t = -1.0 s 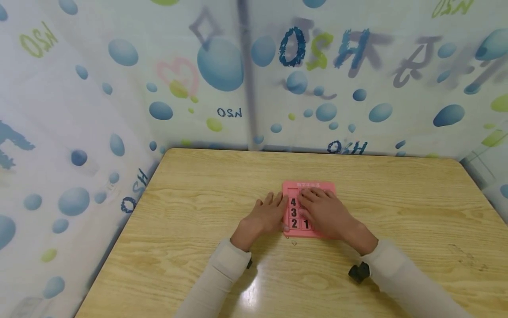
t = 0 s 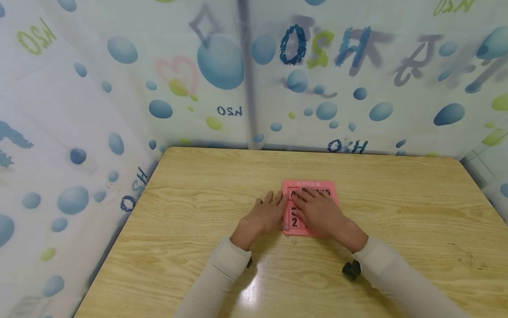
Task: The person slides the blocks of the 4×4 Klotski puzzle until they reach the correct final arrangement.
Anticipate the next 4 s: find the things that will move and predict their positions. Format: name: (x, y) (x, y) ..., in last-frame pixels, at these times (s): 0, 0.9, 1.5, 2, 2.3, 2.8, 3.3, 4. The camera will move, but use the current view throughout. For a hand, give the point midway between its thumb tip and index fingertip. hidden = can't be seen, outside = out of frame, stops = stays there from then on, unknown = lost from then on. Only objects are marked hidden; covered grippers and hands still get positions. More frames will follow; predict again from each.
pink number 3 tile: (294, 212) (294, 212) (294, 212) (294, 208) (293, 205) stops
right hand: (290, 205) (291, 213) (293, 224) (292, 221) (291, 218) (291, 215) (291, 214) (290, 230)

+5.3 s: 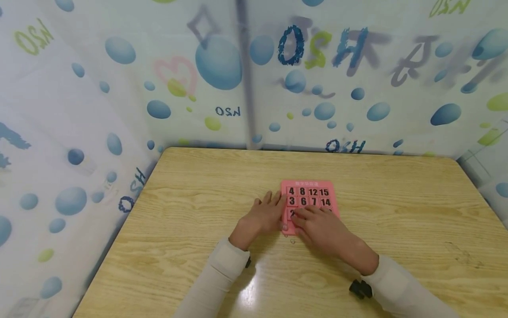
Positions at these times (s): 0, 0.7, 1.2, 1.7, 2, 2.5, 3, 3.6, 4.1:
pink number 1 tile: hidden hidden (305, 222) (303, 223) (300, 222) (297, 223) stops
right hand: (289, 226) (290, 223) (301, 229) (299, 233) (296, 233) (293, 233) (289, 233) (307, 228) (314, 231)

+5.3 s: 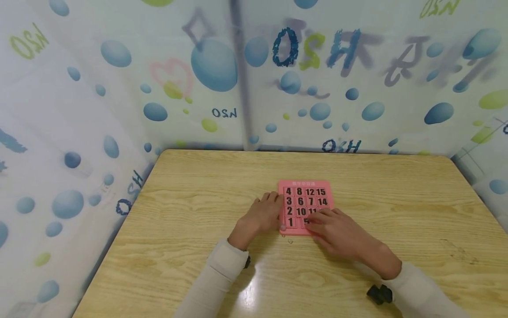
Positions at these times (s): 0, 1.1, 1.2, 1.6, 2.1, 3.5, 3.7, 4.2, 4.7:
pink number 9 tile: hidden hidden hidden (326, 222) (323, 223) (314, 223) stops
pink number 13 tile: (323, 212) (323, 212) (323, 212) (323, 212) (323, 212) (324, 212) (324, 213) (325, 218) (326, 222)
right hand: (304, 233) (313, 229) (317, 230) (322, 231) (318, 232) (319, 219) (320, 221) (322, 228) (322, 231)

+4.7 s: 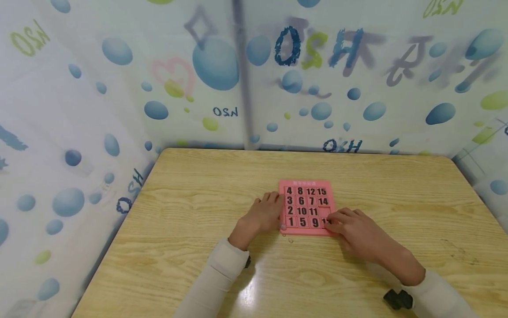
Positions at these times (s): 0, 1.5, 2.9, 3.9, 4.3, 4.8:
pink number 14 tile: (323, 201) (324, 205) (324, 212) stops
pink number 15 tile: (321, 192) (321, 192) (322, 192) (322, 196) (323, 201) (323, 202)
right hand: (323, 231) (317, 215) (317, 200) (318, 203) (318, 207) (319, 208)

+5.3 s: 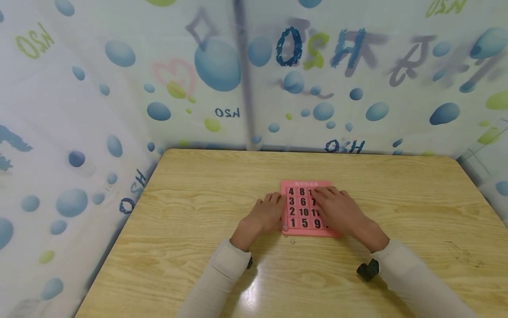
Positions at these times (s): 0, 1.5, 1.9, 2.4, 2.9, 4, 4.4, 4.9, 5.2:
pink number 4 tile: (291, 192) (291, 192) (291, 192) (291, 192) (291, 192) (291, 191) (294, 191) (300, 191) (301, 191)
pink number 12 tile: (313, 193) (323, 192) hidden hidden hidden hidden hidden hidden hidden
right hand: (310, 200) (316, 198) (302, 200) (301, 201) (306, 201) (288, 201) (291, 202) (296, 202) (299, 202)

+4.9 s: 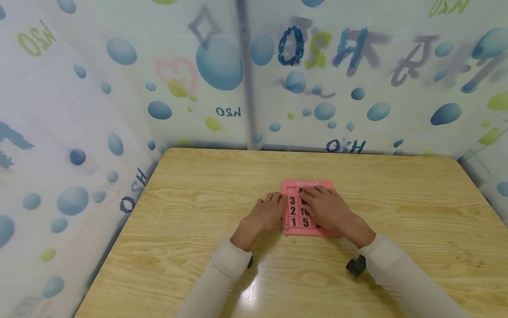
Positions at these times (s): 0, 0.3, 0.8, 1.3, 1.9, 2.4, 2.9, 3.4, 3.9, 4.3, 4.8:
pink number 3 tile: (292, 201) (292, 201) (292, 201) (292, 197) (292, 192) stops
pink number 2 tile: (293, 211) (293, 211) (293, 211) (293, 211) (293, 211) (293, 211) (293, 211) (292, 209) (292, 201) stops
right hand: (297, 202) (300, 202) (293, 207) (288, 209) (288, 203) (288, 204) (291, 215) (291, 220) (291, 213) stops

